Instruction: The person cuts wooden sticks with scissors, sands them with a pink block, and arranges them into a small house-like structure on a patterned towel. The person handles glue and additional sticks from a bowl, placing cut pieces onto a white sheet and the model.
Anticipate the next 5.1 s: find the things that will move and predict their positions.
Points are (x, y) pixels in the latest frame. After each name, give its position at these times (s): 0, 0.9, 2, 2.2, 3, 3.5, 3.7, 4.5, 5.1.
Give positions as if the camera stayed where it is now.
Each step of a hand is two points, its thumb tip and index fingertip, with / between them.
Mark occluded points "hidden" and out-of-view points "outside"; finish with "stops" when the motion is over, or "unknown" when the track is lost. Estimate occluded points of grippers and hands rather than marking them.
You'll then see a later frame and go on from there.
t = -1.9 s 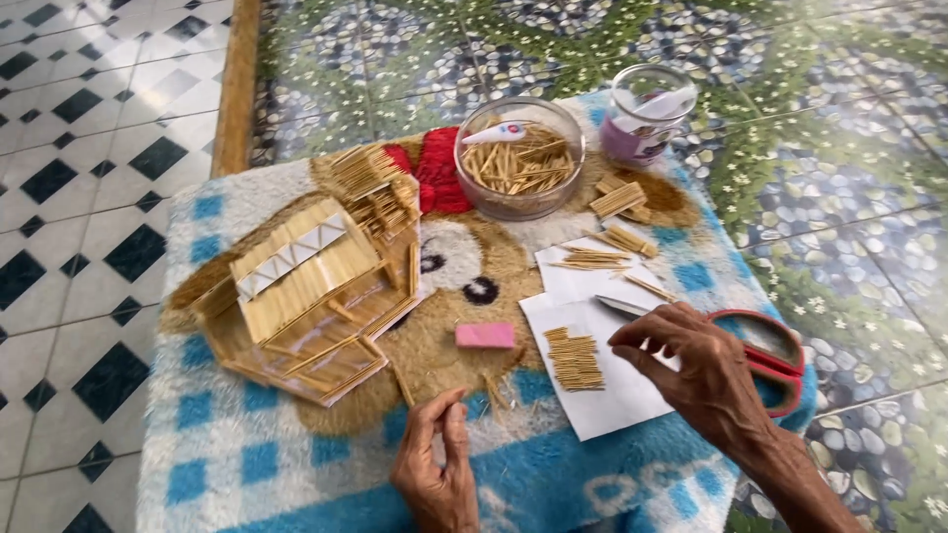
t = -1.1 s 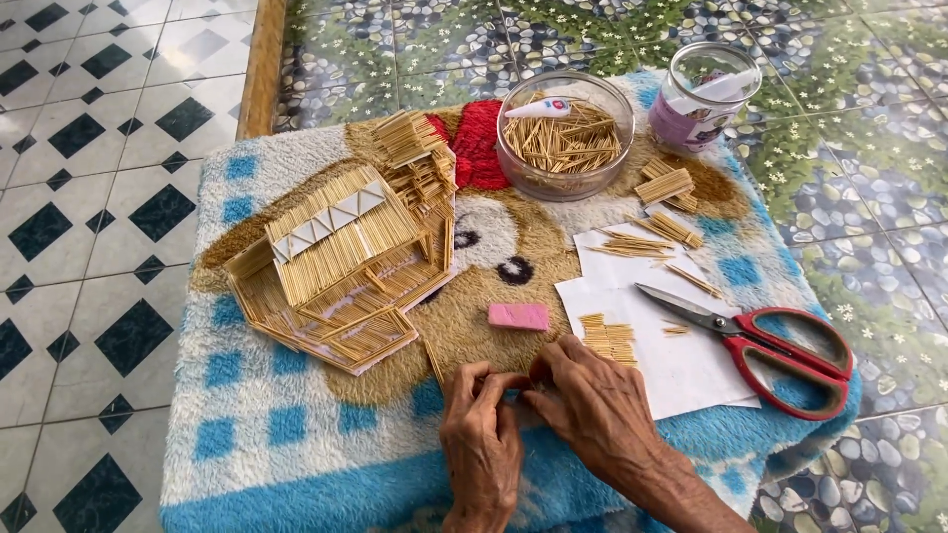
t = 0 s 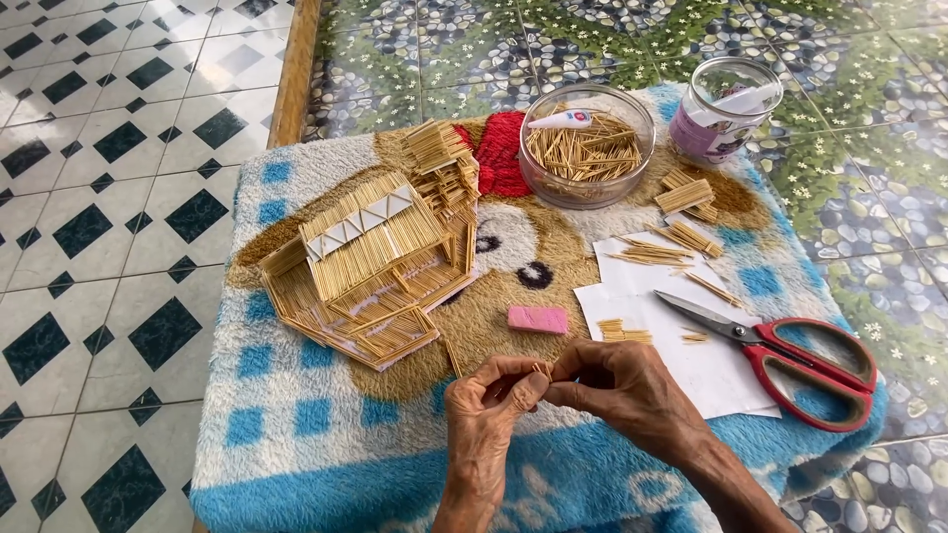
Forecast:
small bundle of short wooden sticks: (542, 375) (533, 367) (549, 434) (554, 451) (576, 501) (599, 529) (604, 532) (601, 494) (582, 483)
left hand: (547, 378)/(544, 370) (540, 372)/(542, 370) (551, 416)/(552, 421) (558, 430)/(559, 434) (584, 518)/(575, 485) outside/(597, 519) outside/(607, 528) (601, 510)/(604, 501) (583, 481)/(584, 474)
right hand: (543, 392)/(546, 397) (545, 392)/(541, 398) (561, 476)/(526, 388) (573, 511)/(530, 410) (584, 527)/outside outside outside outside (810, 383)/(803, 341)

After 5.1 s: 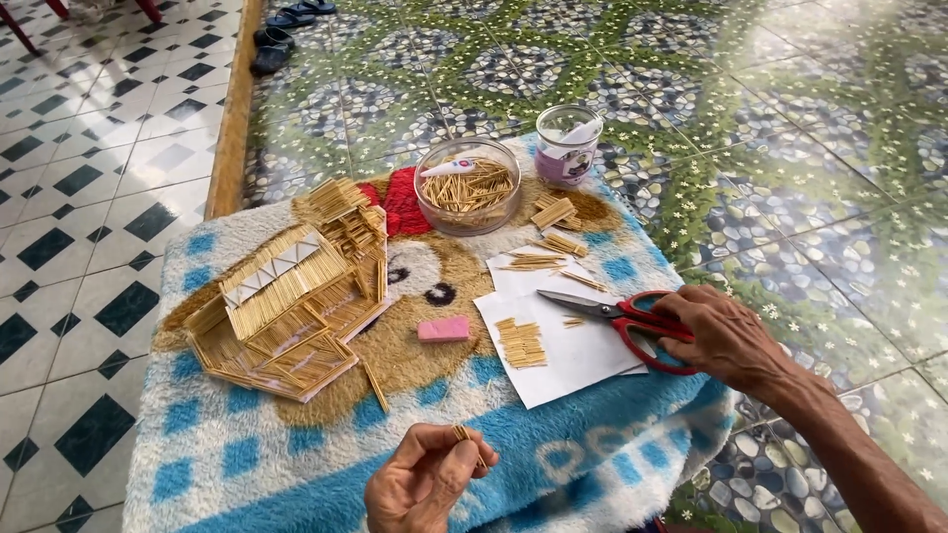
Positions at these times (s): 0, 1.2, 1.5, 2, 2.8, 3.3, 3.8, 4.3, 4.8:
red-handled scissors: (631, 317) (617, 421) (612, 440) (608, 436) (593, 332) stops
small bundle of short wooden sticks: (471, 447) (491, 457) (493, 463) (491, 456) (483, 456) (480, 449) (488, 463) (493, 467) (507, 482)
left hand: (472, 446)/(475, 442) (498, 468)/(498, 463) (495, 469)/(498, 457) (496, 465)/(502, 457) (487, 459)/(490, 453) (481, 459)/(479, 460) (482, 465)/(497, 457) (483, 477)/(494, 469) (498, 493)/(495, 504)
right hand: (664, 342)/(654, 310) (663, 452)/(639, 390) (661, 455)/(637, 407) (657, 457)/(631, 411) (553, 436)/(537, 426) (493, 472)/(494, 477) (503, 489)/(510, 498) (507, 488)/(524, 492) (511, 486)/(527, 494)

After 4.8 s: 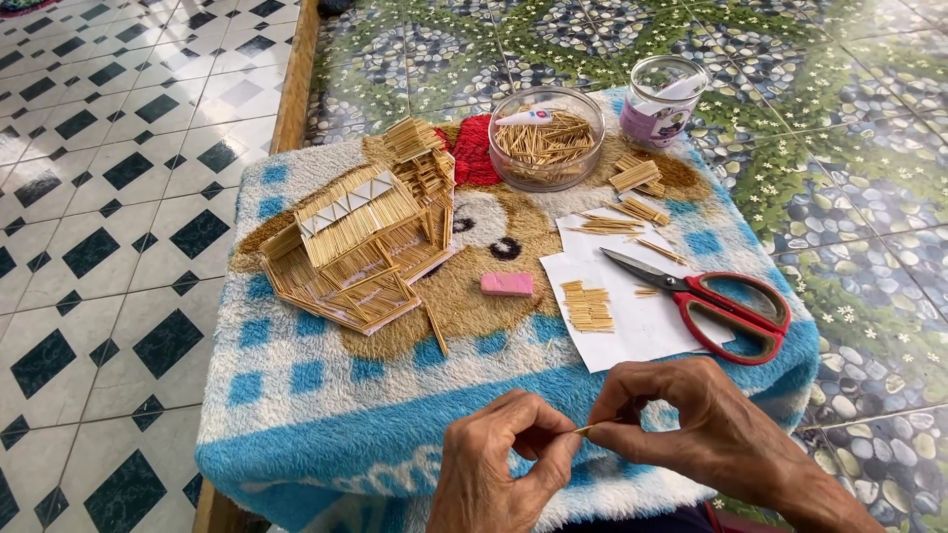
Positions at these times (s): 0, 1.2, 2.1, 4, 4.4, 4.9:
small bundle of short wooden sticks: (582, 429) (572, 406) (575, 419) hidden (632, 292) (615, 288)
left hand: (573, 438)/(570, 448) (554, 411)/(556, 413) (571, 419)/(569, 415) unknown
right hand: (585, 434)/(600, 445) (583, 413)/(593, 424) (580, 424)/(592, 433) unknown

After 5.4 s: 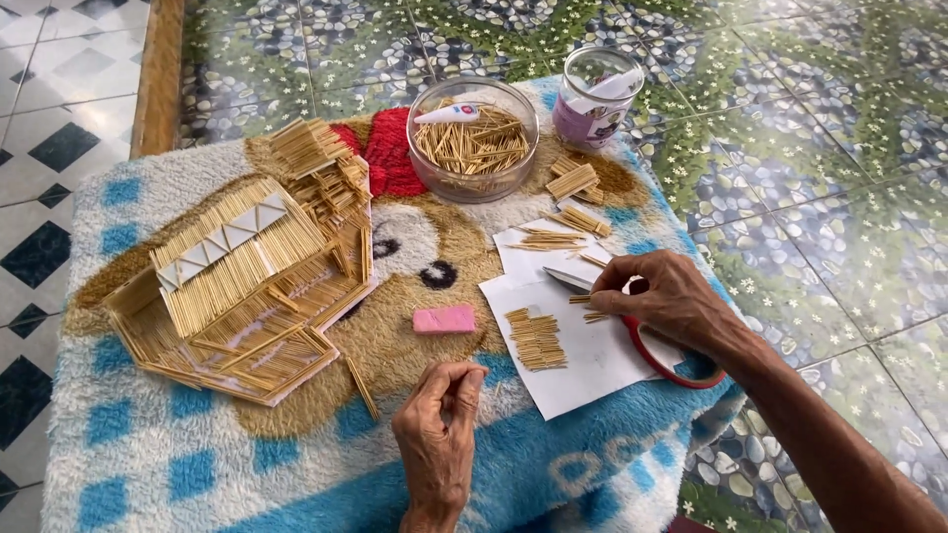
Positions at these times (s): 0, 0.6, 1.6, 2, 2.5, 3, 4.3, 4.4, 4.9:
red-handled scissors: (640, 308) (640, 308) (640, 308) (640, 308) (640, 308) (640, 308) (569, 498) (565, 498) (551, 497)
small bundle of short wooden sticks: (581, 299) (545, 308) (537, 314) (543, 317) (544, 394) (530, 396) (487, 412) (494, 419) (502, 430)
left hand: (478, 372)/(482, 378) (470, 372)/(478, 375) (469, 371)/(476, 374) (473, 374)/(475, 371) (544, 402)/(534, 402) (518, 407)/(522, 410) (480, 431)/(481, 439) (487, 441)/(487, 450) (496, 446)/(493, 457)
right hand: (588, 301)/(596, 307) (558, 305)/(560, 309) (550, 308)/(554, 312) (556, 316)/(564, 323) (543, 395)/(555, 400) (594, 375)/(581, 354) (569, 527)/(570, 509) (560, 524)/(566, 507) (548, 509)/(549, 492)

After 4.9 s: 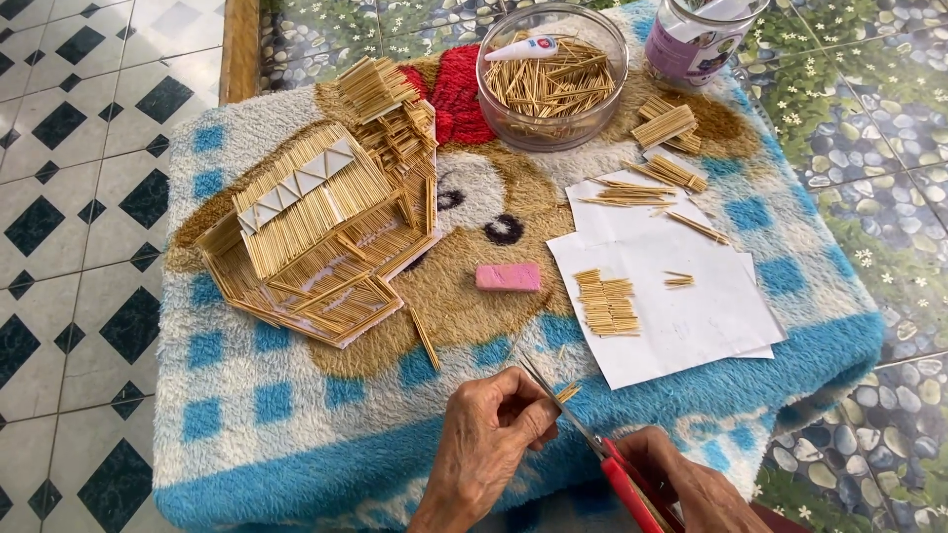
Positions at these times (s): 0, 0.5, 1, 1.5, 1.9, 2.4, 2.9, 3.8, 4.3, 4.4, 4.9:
red-handled scissors: (612, 465) (596, 449) (590, 446) (588, 442) (590, 439) (591, 437) (622, 439) (775, 289) stops
pink sanding block: (507, 277) (507, 277) (507, 277) (507, 277) (507, 277) (507, 277) (507, 277) (507, 277) (505, 296) (515, 367) (539, 442)
small bundle of short wooden sticks: (564, 394) (555, 379) (553, 375) (543, 373) (545, 382) (548, 395) (551, 410) (528, 428) (512, 439) (507, 444) (514, 470)
left hand: (556, 408)/(553, 420) (545, 390)/(544, 398) (542, 385)/(542, 395) (542, 383)/(544, 397) (549, 395)/(544, 405) (546, 387)/(546, 399) (549, 410)/(553, 419) (532, 440)/(543, 434) (516, 453)/(519, 451) (516, 454)/(513, 452) (519, 482)/(534, 479)
right hand: (608, 477)/(609, 459) (580, 465)/(589, 466) (574, 452)/(575, 465) (574, 452)/(598, 479) (590, 438)/(569, 467) (578, 451)/(590, 467) (621, 469)/(612, 465) (568, 300)/(562, 264) (532, 327)/(502, 290) (545, 403)/(517, 362) (581, 473)/(536, 461)

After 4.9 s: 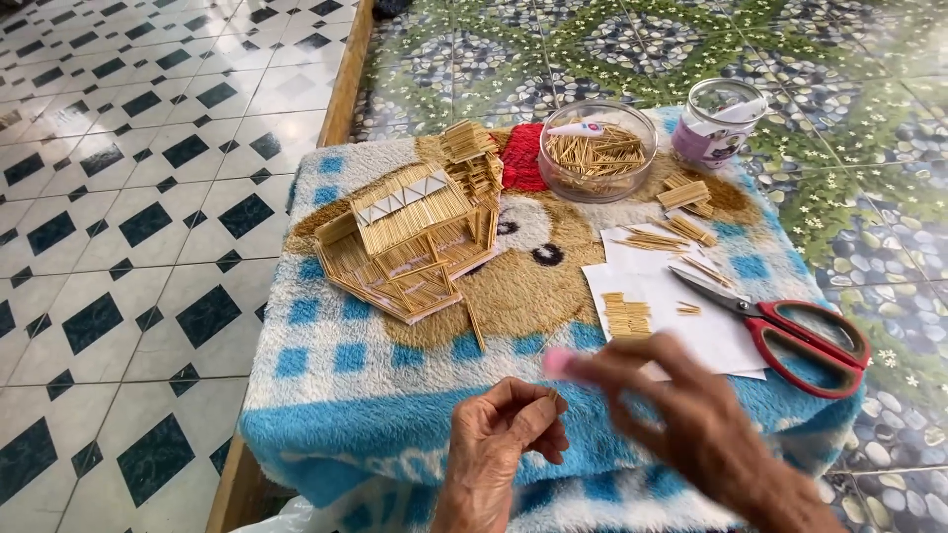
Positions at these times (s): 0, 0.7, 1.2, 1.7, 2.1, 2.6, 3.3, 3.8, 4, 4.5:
pink sanding block: (575, 366) (561, 393) (537, 313) (536, 312) (536, 312) (536, 312) (535, 325) (535, 316) (533, 313) (553, 285)
small bundle of short wooden sticks: (551, 397) (545, 391) (541, 387) (547, 404) (558, 400) (533, 386) (504, 373) (506, 371) (513, 377) (533, 365)
left hand: (555, 402)/(565, 408) (566, 407)/(559, 413) (544, 393)/(551, 400) (549, 416)/(545, 423) (564, 421)/(557, 409) (539, 390)/(536, 391) (516, 380)/(513, 383) (513, 378)/(516, 381) (518, 384)/(521, 387) (538, 370)/(533, 372)
right hand: (602, 397)/(575, 359) (592, 418)/(568, 384) (544, 328)/(538, 314) (547, 410)/(547, 405) (568, 398)/(571, 409) (545, 395)/(546, 403) (542, 343)/(542, 318) (542, 328)/(531, 308) (532, 321)/(524, 322) (539, 338)/(522, 325)

